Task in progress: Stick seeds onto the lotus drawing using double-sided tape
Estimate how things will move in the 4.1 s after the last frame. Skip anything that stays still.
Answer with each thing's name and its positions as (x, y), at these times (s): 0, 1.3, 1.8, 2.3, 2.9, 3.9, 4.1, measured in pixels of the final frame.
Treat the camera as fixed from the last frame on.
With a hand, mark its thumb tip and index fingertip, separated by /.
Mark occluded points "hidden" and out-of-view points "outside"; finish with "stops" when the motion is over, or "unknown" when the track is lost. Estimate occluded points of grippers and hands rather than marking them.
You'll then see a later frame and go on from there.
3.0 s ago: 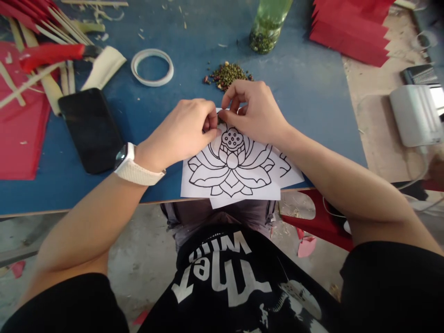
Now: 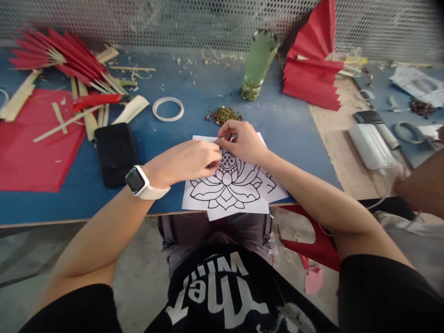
left hand: (210, 163)/(207, 172) (206, 166)/(206, 169) (209, 165)/(207, 170) (209, 166)/(204, 171) (208, 164)/(205, 173) (214, 162)/(211, 165) (208, 158)/(208, 161)

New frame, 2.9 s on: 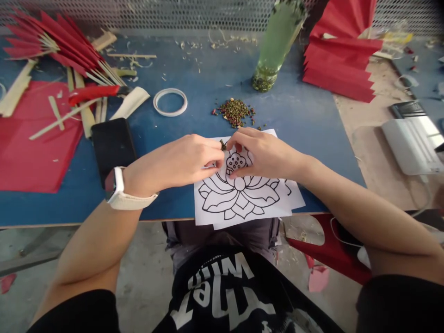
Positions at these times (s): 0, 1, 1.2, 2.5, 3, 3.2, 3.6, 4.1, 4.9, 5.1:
white double-sided tape roll: (170, 102) (170, 102) (170, 102) (170, 102) (177, 103) (204, 104) (227, 115) (230, 117) (215, 111) (217, 116)
left hand: (213, 164)/(210, 175) (220, 162)/(217, 165) (214, 157)/(214, 161) (115, 227)/(149, 221) (178, 112)/(183, 111) (200, 119)/(202, 120) (223, 130)/(226, 128) (230, 140)/(241, 132) (227, 135)/(232, 128) (224, 134)/(222, 131)
right hand: (228, 176)/(228, 154) (231, 174)/(232, 156) (231, 174)/(233, 156) (249, 132)/(242, 125) (239, 126)/(228, 119) (233, 130)/(217, 113) (230, 124)/(227, 117) (233, 123)/(225, 117) (231, 125)/(225, 119) (233, 129)/(229, 132)

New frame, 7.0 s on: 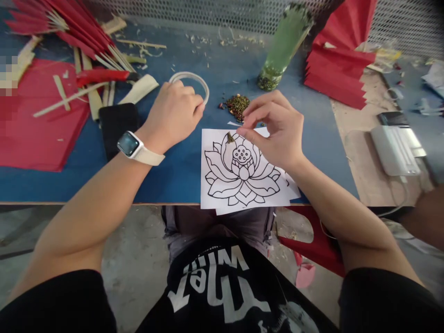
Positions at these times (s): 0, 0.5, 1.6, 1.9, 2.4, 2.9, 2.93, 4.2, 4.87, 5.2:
white double-sided tape roll: (189, 91) (171, 100) stops
short strip of double-sided tape: (234, 125) (234, 120) (241, 118) (236, 130) (229, 147) (230, 150) (230, 150) (231, 151) hidden hidden
left hand: (206, 106)/(202, 121) (240, 120)/(225, 124) (249, 119)/(229, 123) (228, 127)/(225, 134) (218, 146)/(222, 149) (223, 163)/(226, 174) (223, 163)/(225, 175) (225, 170)/(227, 175) (227, 156)/(228, 161) (229, 158)/(224, 169)
right hand: (235, 129)/(238, 130) (238, 122)/(237, 123) (248, 121)/(254, 100) (233, 141)/(246, 121) (234, 157)/(238, 143) (238, 156)/(237, 146) (238, 156)/(237, 146) (232, 162)/(238, 145) (226, 148)/(243, 133) (223, 146)/(244, 133)

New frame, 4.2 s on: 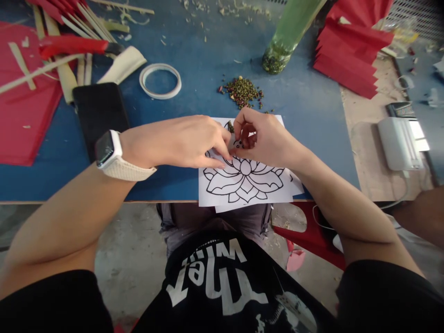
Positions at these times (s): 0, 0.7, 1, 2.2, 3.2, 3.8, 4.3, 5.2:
left hand: (224, 164)/(226, 169) (226, 148)/(228, 154) (229, 151)/(223, 163) (225, 146)/(224, 157) (223, 139)/(224, 134) (216, 164)/(222, 134) stops
right hand: (232, 155)/(240, 137) (226, 139)/(245, 123) (223, 137)/(246, 122) (224, 133)/(244, 123) (229, 137)/(242, 129) (231, 149)/(229, 160) (231, 148)/(227, 158) (236, 147)/(234, 159)

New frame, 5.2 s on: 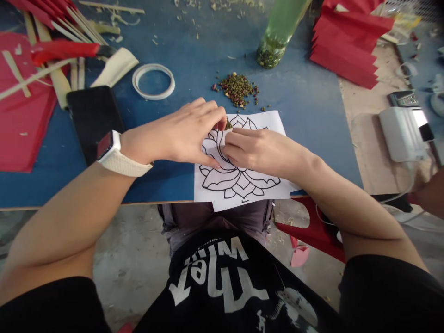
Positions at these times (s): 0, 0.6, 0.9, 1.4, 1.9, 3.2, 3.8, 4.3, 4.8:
left hand: (213, 163)/(219, 133) (213, 164)/(217, 133) (213, 163)/(218, 134) (215, 162)/(220, 134) (221, 165)/(219, 132) (220, 165)/(221, 132) (222, 165)/(219, 134) (214, 121)/(220, 123) (209, 121)/(219, 122)
right hand: (232, 145)/(231, 157) (229, 145)/(227, 152) (232, 146)/(232, 156) (227, 146)/(226, 152) (235, 130)/(231, 133) (244, 113)/(243, 108) (249, 96)/(244, 100) (248, 97)/(243, 104) (233, 121)/(229, 123)

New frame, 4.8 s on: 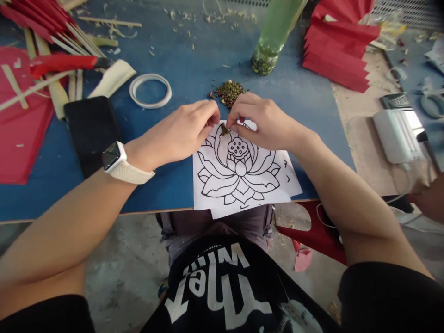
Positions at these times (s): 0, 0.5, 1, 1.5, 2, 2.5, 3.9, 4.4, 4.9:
left hand: (206, 127)/(216, 128) (204, 130)/(213, 130) (206, 132)/(213, 135) (209, 134)/(217, 138) (217, 136)/(219, 136) (217, 134)/(219, 135) (222, 134)/(224, 135) (214, 126)/(218, 127) (215, 127)/(218, 128)
right hand: (230, 127)/(226, 129) (223, 133)/(217, 139) (224, 133)/(217, 141) (228, 136)/(221, 145) (230, 121)/(219, 128) (234, 126)/(223, 132) (233, 110)/(229, 111) (240, 107)/(239, 107) (240, 108)/(241, 111)

